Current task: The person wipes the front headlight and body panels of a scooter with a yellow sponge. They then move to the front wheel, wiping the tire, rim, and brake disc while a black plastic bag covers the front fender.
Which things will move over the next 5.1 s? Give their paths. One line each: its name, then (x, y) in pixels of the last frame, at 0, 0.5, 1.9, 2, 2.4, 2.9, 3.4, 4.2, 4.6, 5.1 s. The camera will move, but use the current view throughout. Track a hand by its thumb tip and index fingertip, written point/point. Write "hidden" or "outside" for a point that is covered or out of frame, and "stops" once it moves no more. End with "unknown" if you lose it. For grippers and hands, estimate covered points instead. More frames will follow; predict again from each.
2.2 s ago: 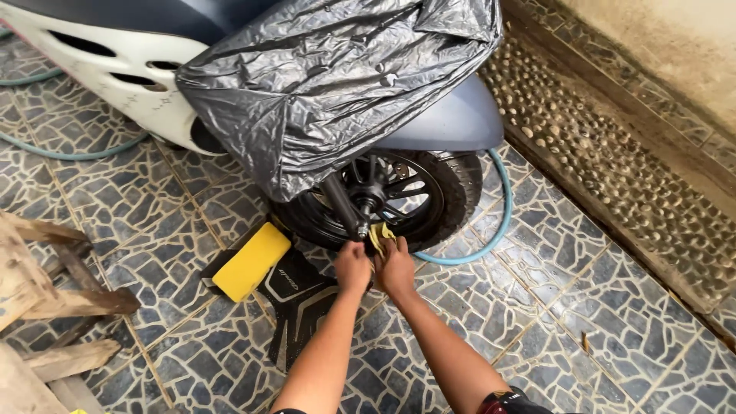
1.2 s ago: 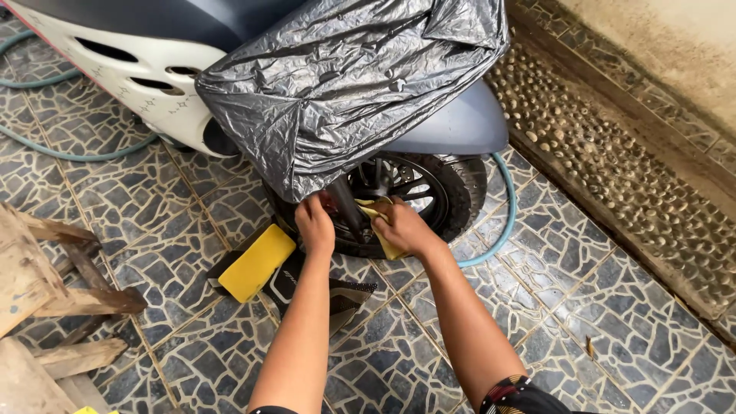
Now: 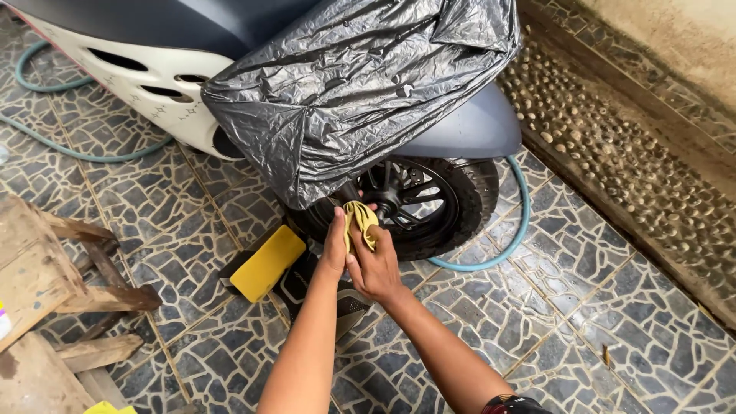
small pale yellow wiping cloth: (360, 222) (332, 223) (326, 209) (327, 216) (331, 219) (328, 221) (335, 215) (354, 189) (336, 218) (339, 226)
left hand: (337, 208)/(364, 198) (325, 210)/(324, 200) (331, 198)/(321, 180) (329, 199)/(321, 181) (316, 184)/(308, 178) (325, 181)/(309, 162) (331, 188)/(317, 174) (321, 184)/(315, 174) (323, 205)/(324, 201) (330, 192)/(324, 183)
right hand: (350, 255)/(354, 224) (356, 232)/(345, 223) (353, 216)/(356, 186) (348, 211)/(351, 183) (353, 212)/(349, 184) (357, 210)/(358, 183) (362, 209)/(361, 180) (365, 205)/(364, 178) (352, 194)/(350, 198) (352, 197)/(350, 184)

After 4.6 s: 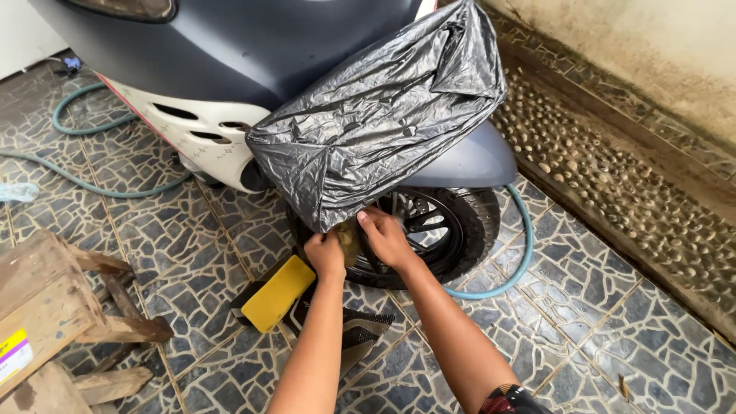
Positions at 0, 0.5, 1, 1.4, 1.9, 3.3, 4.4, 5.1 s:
small pale yellow wiping cloth: (346, 239) (348, 247) (374, 212) (401, 210) (356, 223) (502, 133) (499, 157) (473, 157)
scooter front wheel with blue-gray fender: (416, 206) (416, 206) (416, 206) (416, 206) (416, 206) (441, 203) (422, 239) (420, 242)
left hand: (333, 227)/(334, 224) (340, 216)/(334, 207) (332, 200)/(347, 192) (330, 204)/(332, 196) (331, 197)/(358, 188) (441, 181)/(433, 145) (494, 200)/(483, 172) (495, 207)/(454, 174)
right hand: (361, 214)/(359, 219) (361, 217)/(359, 206) (385, 211)/(386, 208) (398, 218)/(402, 214) (365, 243)/(367, 215) (504, 153)/(507, 132) (500, 164)/(489, 145) (481, 162)/(481, 141)

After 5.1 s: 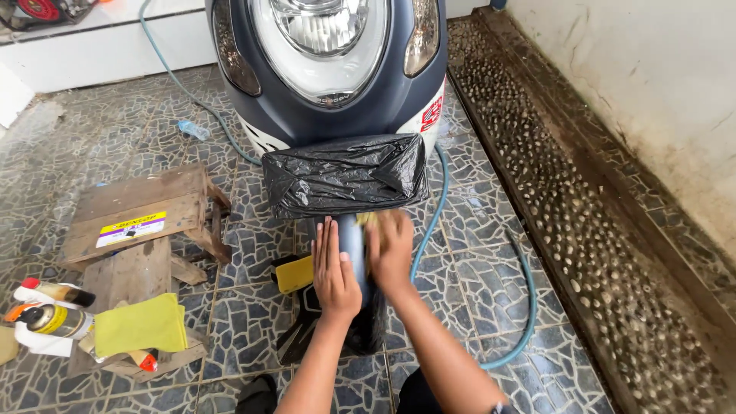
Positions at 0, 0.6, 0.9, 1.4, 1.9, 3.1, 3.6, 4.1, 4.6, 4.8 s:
small pale yellow wiping cloth: (368, 220) (372, 226) (353, 262) (376, 225) (387, 216) (388, 219) (330, 226) (350, 258) (367, 287) (396, 210)
left hand: (342, 252)/(333, 221) (343, 273)/(319, 227) (336, 264)/(318, 222) (349, 255)/(344, 222) (369, 260)/(375, 230) (355, 265)/(341, 222) (315, 268)/(307, 228) (294, 266)/(281, 229) (357, 252)/(353, 214) (375, 249)/(370, 215)
right hand: (372, 226)/(379, 213) (381, 198)/(384, 192) (351, 278)/(356, 256) (374, 228)/(383, 212) (399, 193)/(408, 186) (382, 215)/(385, 199) (344, 238)/(340, 215) (293, 248)/(288, 228) (367, 294)/(379, 274) (400, 216)/(407, 204)

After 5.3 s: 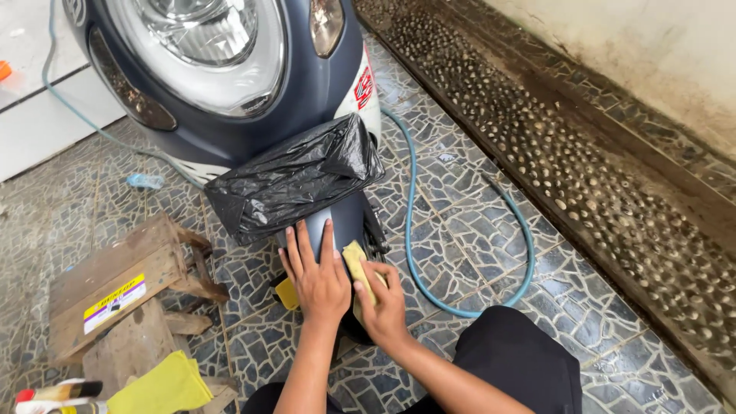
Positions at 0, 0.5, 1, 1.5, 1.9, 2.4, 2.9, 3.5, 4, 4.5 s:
small pale yellow wiping cloth: (357, 265) (345, 267) (334, 270) (281, 261) (311, 221) (288, 274) (351, 316) (337, 255) (320, 220) (353, 203)
scooter front wheel with blue-gray fender: (343, 259) (343, 259) (343, 259) (343, 259) (343, 259) (343, 259) (343, 259) (333, 265) (318, 271) (316, 264)
left hand: (337, 251)/(330, 220) (337, 254)/(332, 221) (303, 268)/(288, 235) (276, 301)/(248, 257) (285, 303)/(260, 263) (255, 304)/(237, 265) (293, 281)/(285, 245) (328, 262)/(307, 234) (290, 254)/(271, 230) (298, 246)/(277, 223)
right hand: (361, 276)/(363, 254) (369, 168)/(376, 164) (341, 285)/(337, 266) (300, 282)/(282, 265) (319, 216)/(320, 203) (314, 292)/(285, 282) (358, 329)/(341, 315) (345, 273)/(345, 249) (333, 210)/(334, 197) (345, 192)/(356, 174)

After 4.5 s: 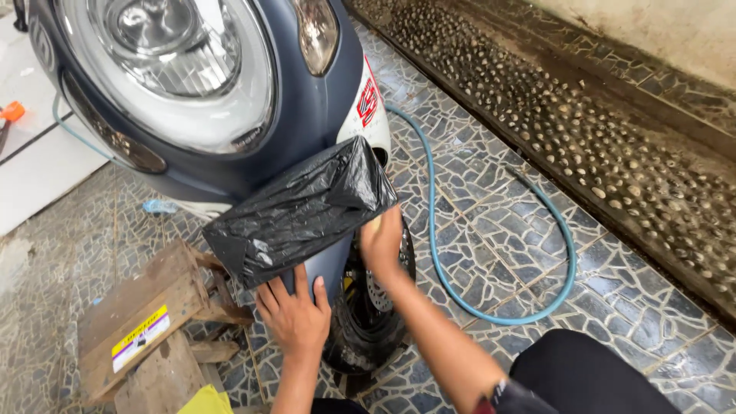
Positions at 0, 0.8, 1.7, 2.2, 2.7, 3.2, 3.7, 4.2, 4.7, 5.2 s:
small pale yellow wiping cloth: (373, 224) (364, 200) (365, 223) (406, 225) (380, 243) (361, 245) (368, 248) (361, 235) (377, 241) (366, 244)
scooter front wheel with blue-gray fender: (339, 293) (334, 296) (310, 287) stops
left hand: (317, 278)/(293, 256) (327, 273)/(330, 237) (316, 262)/(327, 227) (314, 257)/(325, 224) (312, 260)/(324, 227) (334, 257)/(341, 225) (349, 260)/(349, 229) (351, 264)/(341, 231) (357, 259)/(346, 224) (354, 259)/(349, 226)
right hand: (363, 213)/(372, 193) (363, 214)/(369, 195) (368, 233)/(375, 217) (405, 226)/(415, 216) (383, 251)/(384, 237) (368, 252)/(369, 238) (365, 267)/(364, 252) (362, 248)/(361, 233) (384, 245)/(385, 236) (364, 260)/(367, 241)

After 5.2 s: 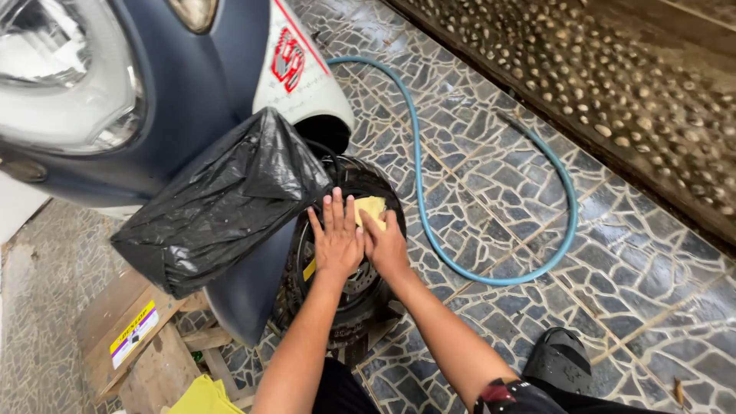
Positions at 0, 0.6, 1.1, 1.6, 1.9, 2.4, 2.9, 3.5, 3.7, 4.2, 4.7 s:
small pale yellow wiping cloth: (369, 212) (370, 219) (368, 222) (351, 264) (394, 278) (386, 233) (375, 213) (386, 229) (391, 247) (383, 243) (376, 217)
left hand: (361, 229)/(350, 196) (359, 234)/(351, 199) (356, 235)/(351, 199) (346, 233)/(355, 207) (351, 232)/(358, 204) (353, 228)/(355, 202) (359, 225)/(350, 197) (360, 225)/(349, 210) stops
right hand: (370, 228)/(370, 209) (369, 235)/(364, 218) (372, 241)/(364, 229) (344, 283)/(341, 263) (391, 291)/(391, 274) (384, 245)/(386, 233) (383, 221)/(383, 203) (386, 225)/(381, 214) (391, 240)/(381, 233) (389, 235)/(391, 226) (374, 202)/(374, 199)

